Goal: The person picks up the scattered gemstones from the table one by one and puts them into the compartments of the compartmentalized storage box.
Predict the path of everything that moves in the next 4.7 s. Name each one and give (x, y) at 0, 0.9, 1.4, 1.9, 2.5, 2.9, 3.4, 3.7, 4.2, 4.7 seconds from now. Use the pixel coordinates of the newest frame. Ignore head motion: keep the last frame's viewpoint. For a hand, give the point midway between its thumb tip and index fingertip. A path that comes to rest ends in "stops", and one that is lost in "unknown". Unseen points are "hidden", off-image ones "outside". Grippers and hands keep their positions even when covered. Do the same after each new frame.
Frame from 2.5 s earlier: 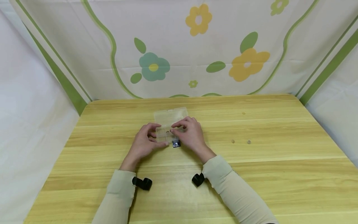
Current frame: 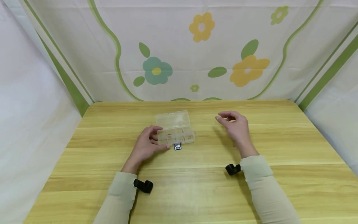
small amber gemstone: (244, 117) (244, 117) (244, 117) (244, 117) (244, 117) (244, 117) (243, 118) (243, 118) (242, 117) (234, 115)
right hand: (218, 116) (247, 116) (255, 118) (253, 120) (250, 119) (247, 117) (247, 118) (247, 118) (245, 116) (236, 115)

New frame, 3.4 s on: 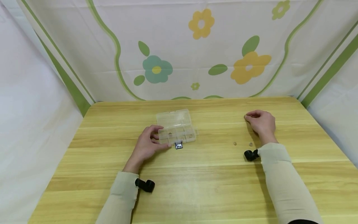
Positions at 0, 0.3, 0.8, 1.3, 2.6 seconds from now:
small amber gemstone: (245, 116) (245, 116) (243, 115) (235, 113) (214, 116)
right hand: (248, 115) (248, 116) (246, 114) (238, 113) (217, 116)

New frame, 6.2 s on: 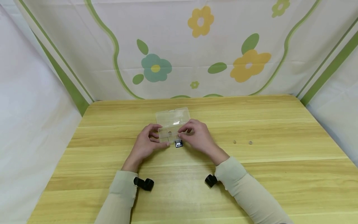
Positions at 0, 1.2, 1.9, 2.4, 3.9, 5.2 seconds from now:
small grayish-pink gemstone: (250, 142) (250, 142) hidden hidden (250, 143) (220, 134)
right hand: (178, 135) (203, 136) (231, 137) (247, 141) (252, 144) (220, 133)

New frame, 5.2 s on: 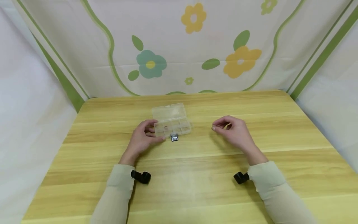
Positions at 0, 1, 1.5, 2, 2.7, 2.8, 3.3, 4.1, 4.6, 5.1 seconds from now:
small grayish-pink gemstone: (213, 127) (172, 126) (164, 129) (163, 130) hidden hidden hidden hidden hidden hidden
right hand: (214, 127) (172, 126) (163, 130) (162, 130) (166, 129) (169, 128) (187, 128) (215, 128) (228, 129) (227, 134)

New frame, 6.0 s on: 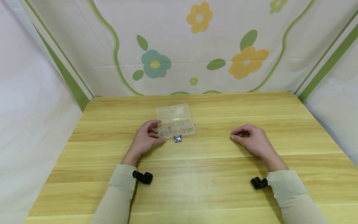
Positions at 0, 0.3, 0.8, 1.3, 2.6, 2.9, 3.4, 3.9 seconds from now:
small brownish gemstone: (232, 136) (226, 130) (209, 122) (197, 118) (175, 120) (169, 123) (164, 125) hidden
right hand: (233, 135) (227, 131) (210, 122) (198, 120) (175, 121) (168, 124) (164, 127) (164, 127)

